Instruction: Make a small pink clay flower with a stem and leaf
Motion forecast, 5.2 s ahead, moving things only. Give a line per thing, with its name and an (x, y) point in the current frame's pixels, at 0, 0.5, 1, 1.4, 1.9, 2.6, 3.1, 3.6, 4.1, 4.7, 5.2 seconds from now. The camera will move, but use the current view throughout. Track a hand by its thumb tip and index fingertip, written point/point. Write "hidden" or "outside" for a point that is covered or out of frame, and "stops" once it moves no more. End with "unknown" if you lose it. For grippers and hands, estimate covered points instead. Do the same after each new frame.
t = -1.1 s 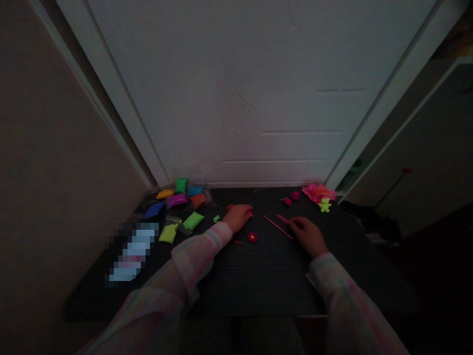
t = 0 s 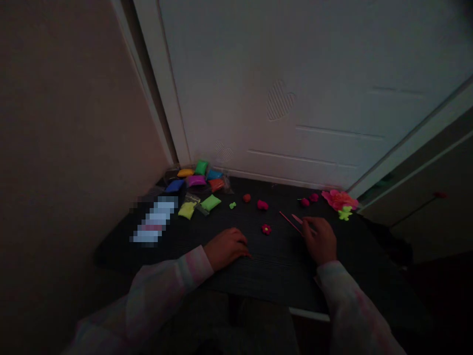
small pink clay flower: (266, 229) (266, 229) (266, 229) (266, 229) (266, 229) (265, 229) (249, 222) stops
thin orange-brown clay stem: (247, 255) hidden hidden hidden (245, 246) (277, 203) (261, 230) (262, 229) (261, 231) (257, 226) hidden
left hand: (248, 256)/(251, 255) (221, 231)/(225, 228) (217, 225)/(221, 226) (236, 209)/(239, 209) (241, 201)/(245, 201) (266, 237)/(269, 225) (250, 232)/(251, 218) (253, 227)/(254, 217) (253, 226)/(254, 222) (250, 226)/(250, 216) (248, 220)/(248, 220)
right hand: (302, 224)/(299, 222) (249, 276)/(240, 250) (248, 281)/(240, 253) (250, 271)/(245, 248) (246, 245)/(243, 245) (279, 200)/(275, 203) (262, 230)/(261, 231) (264, 230)/(263, 228) (263, 231)/(262, 229) (259, 226)/(257, 223) (250, 221)/(252, 221)

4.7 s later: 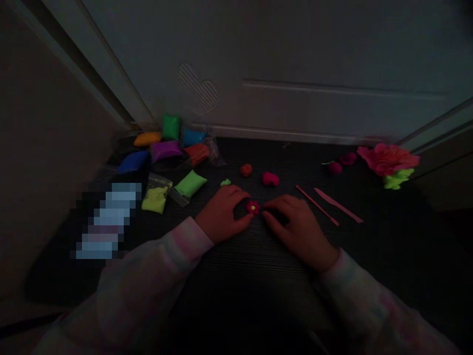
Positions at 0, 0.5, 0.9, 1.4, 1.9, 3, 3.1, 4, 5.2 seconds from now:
thin orange-brown clay stem: (263, 211) hidden hidden hidden hidden (270, 219) (269, 219) (267, 214) hidden
left hand: (252, 215)/(251, 199) (249, 207)/(249, 205) (254, 209)/(253, 188) (254, 206)/(251, 193) (253, 206)/(255, 190) (255, 213)/(258, 202) (256, 213)/(258, 203) (254, 224)/(261, 191) (248, 202)/(258, 192)
right hand: (266, 214)/(263, 208) (253, 209)/(255, 206) (257, 203)/(258, 198) (253, 216)/(251, 195) (258, 210)/(258, 192) (275, 227)/(274, 225) (274, 225)/(273, 224) (267, 222)/(268, 215) (272, 266)/(262, 227)

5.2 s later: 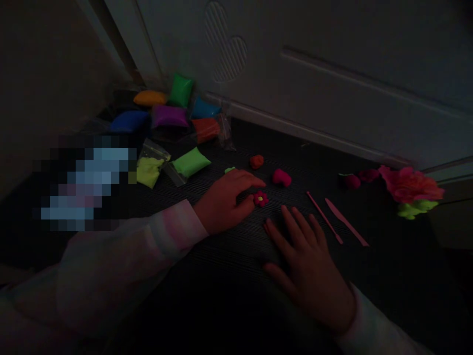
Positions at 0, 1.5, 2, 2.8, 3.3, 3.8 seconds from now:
right hand: (262, 271)/(260, 228) (260, 269)/(254, 229) (271, 263)/(267, 224) (263, 246)/(267, 238) (253, 271)/(251, 228) (253, 274)/(248, 232)

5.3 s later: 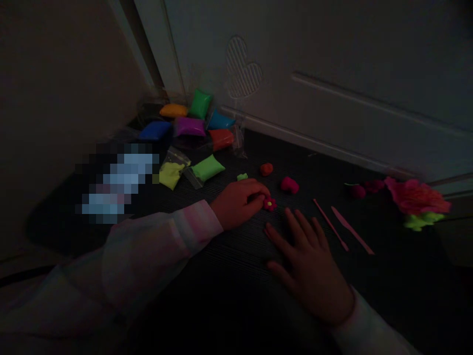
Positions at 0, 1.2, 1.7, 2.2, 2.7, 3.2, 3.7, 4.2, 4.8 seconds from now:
thin orange-brown clay stem: hidden hidden (263, 243) (252, 244) (245, 245) (247, 242) (250, 242) stops
pink plastic clay knife: (353, 230) (353, 230) (348, 225) (362, 218) (260, 254) (253, 250) (254, 254) (306, 224) (318, 216)
left hand: (264, 198)/(271, 199) (264, 198)/(271, 198) (255, 251)/(263, 237) (245, 251)/(247, 248) (242, 247)/(244, 245) (242, 247)/(246, 243) (240, 246)/(242, 246) (247, 200)/(244, 197) (275, 168)/(270, 161)
right hand: (264, 272)/(260, 233) (265, 268)/(264, 227) (338, 218)/(335, 214) (349, 217)/(343, 212) (263, 261)/(252, 242) (261, 261)/(249, 251) (258, 259)/(248, 249) (302, 229)/(295, 214) (315, 215)/(307, 203)

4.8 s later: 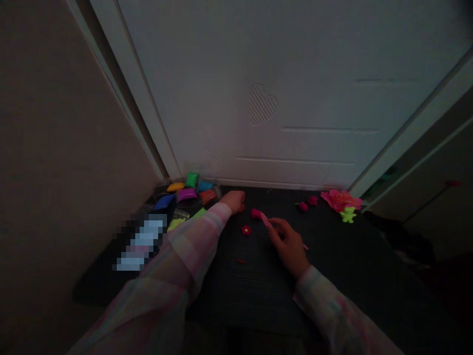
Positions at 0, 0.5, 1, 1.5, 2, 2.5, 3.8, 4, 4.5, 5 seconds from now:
pink plastic clay knife: (269, 227) (269, 226) (272, 225) (270, 235) (271, 244) stops
left hand: (246, 206)/(243, 203) (244, 209)/(241, 205) (242, 214)/(240, 208) (240, 264)/(245, 265) (229, 236)/(234, 238) (224, 226)/(226, 233) (225, 224)/(227, 228) stops
right hand: (268, 227)/(267, 222) (269, 229)/(268, 223) (272, 227)/(270, 221) (270, 235)/(272, 240) (249, 266)/(246, 247) (240, 292)/(234, 261) (242, 289)/(234, 261) (242, 285)/(236, 257) (239, 281)/(240, 267) (241, 272)/(243, 263)

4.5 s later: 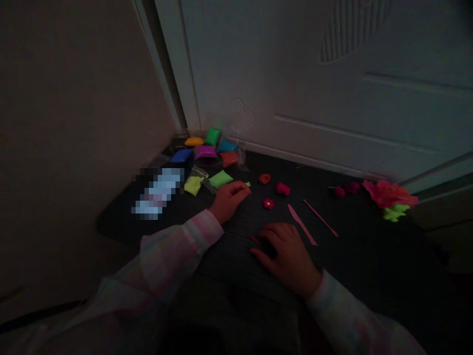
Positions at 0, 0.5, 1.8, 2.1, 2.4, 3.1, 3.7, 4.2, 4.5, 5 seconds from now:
thin orange-brown clay stem: (254, 239) (258, 234) hidden hidden hidden hidden hidden (259, 231) (259, 229) hidden
right hand: (255, 250)/(257, 237) (259, 242)/(260, 234) (257, 257)/(252, 230) (257, 257)/(253, 229) (258, 255)/(255, 227) (258, 256)/(254, 228) (258, 257)/(251, 229) (265, 237)/(264, 226) (263, 234)/(265, 234) (259, 248)/(256, 222)

